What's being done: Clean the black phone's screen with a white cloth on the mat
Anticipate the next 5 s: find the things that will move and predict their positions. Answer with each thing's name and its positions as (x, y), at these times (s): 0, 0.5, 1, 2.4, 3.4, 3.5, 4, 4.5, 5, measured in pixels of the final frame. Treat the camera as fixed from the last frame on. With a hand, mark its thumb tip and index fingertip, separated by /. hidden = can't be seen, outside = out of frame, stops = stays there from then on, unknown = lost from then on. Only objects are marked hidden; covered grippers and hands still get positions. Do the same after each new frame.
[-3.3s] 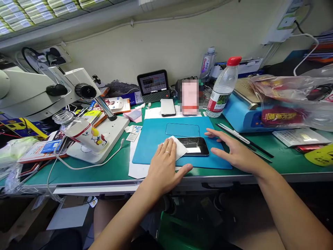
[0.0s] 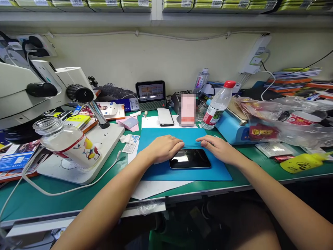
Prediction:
clear glass screen protector: (188, 140) (187, 141) (188, 144) (188, 155) stops
left hand: (184, 143)/(181, 147) (182, 143)/(181, 137) (184, 152)/(184, 138) (175, 172)/(171, 151) (175, 168)/(171, 154) stops
right hand: (200, 140)/(196, 141) (197, 133)/(192, 137) (197, 139)/(190, 136) (203, 166)/(200, 144) (203, 169)/(198, 147) stops

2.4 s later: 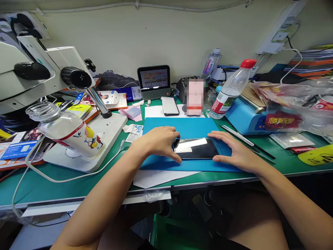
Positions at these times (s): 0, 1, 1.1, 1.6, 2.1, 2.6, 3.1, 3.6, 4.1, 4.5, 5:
white cleaning cloth: hidden hidden hidden hidden hidden hidden hidden hidden (165, 144) (182, 147) (214, 149)
left hand: (181, 163)/(177, 142) (182, 159)/(176, 145) (182, 159)/(177, 145) (181, 158)/(176, 147) (181, 158)/(177, 146) (180, 159)/(175, 146) (182, 161)/(177, 144) (186, 153)/(178, 139) (163, 151)/(160, 149) (177, 148)/(174, 150) (209, 151)/(206, 151)
right hand: (212, 157)/(208, 135) (212, 160)/(206, 138) (211, 160)/(206, 138) (212, 160)/(206, 139) (212, 160)/(206, 139) (210, 161)/(206, 138) (212, 162)/(207, 137) (238, 146)/(207, 136) (239, 140)/(210, 134) (242, 139)/(209, 134) (260, 140)/(212, 133)

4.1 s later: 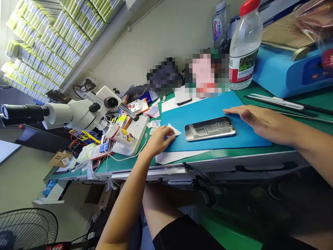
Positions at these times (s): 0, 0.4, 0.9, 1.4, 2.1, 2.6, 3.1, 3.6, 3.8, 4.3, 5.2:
white cleaning cloth: (173, 131) (187, 130) (222, 125) (207, 121) (192, 128) (227, 117) (190, 129) (219, 118) (211, 124) (213, 121) (212, 125)
left hand: (175, 137)/(173, 136) (185, 132)/(183, 134) (220, 128)/(219, 130) (208, 113)/(207, 115) (208, 147)/(199, 131) (259, 153)/(232, 120) (205, 149)/(198, 132) (241, 139)/(225, 122) (230, 145)/(217, 128) (233, 140)/(219, 123) (230, 140)/(218, 125)
right hand: (243, 108)/(224, 111) (249, 105)/(224, 111) (268, 99)/(226, 109) (269, 98)/(228, 109) (248, 108)/(225, 109) (252, 105)/(229, 109) (248, 106)/(228, 111) (252, 106)/(230, 110) (250, 105)/(228, 110) (249, 106)/(229, 110) (248, 108)/(227, 112)

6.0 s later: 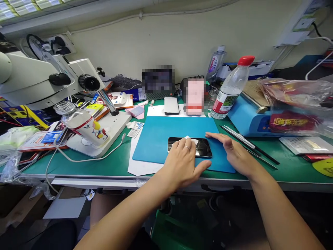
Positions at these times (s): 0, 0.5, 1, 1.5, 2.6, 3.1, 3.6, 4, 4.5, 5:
white cleaning cloth: (191, 141) (187, 143) (190, 143) (197, 143) (207, 142) (178, 150) (202, 152) (195, 150) (206, 149) (172, 148)
left hand: (210, 161)/(194, 142) (205, 163)/(191, 143) (206, 162)/(192, 143) (209, 160)/(199, 143) (210, 152)/(205, 144) (179, 169)/(182, 152) (203, 174)/(206, 155) (194, 170)/(199, 153) (209, 171)/(213, 153) (169, 167)/(177, 152)

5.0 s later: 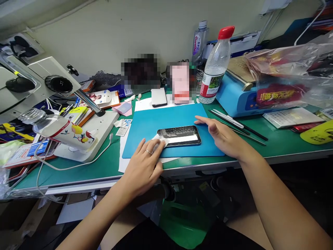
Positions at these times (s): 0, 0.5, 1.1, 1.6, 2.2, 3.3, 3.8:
white cleaning cloth: (160, 140) (189, 129) (170, 137) (177, 136) (196, 130) (171, 135) (189, 126)
left hand: (159, 159)/(166, 143) (188, 144)/(190, 130) (175, 160)/(175, 139) (190, 164)/(180, 138) (220, 160)/(198, 130) (193, 165)/(176, 137) (217, 152)/(192, 124)

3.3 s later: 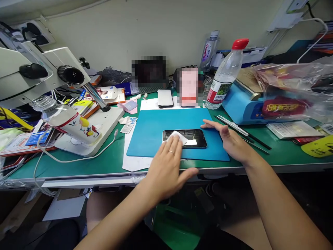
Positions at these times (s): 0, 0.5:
white cleaning cloth: (178, 138) (196, 130)
left hand: (200, 169)/(183, 139) (223, 157)/(198, 129)

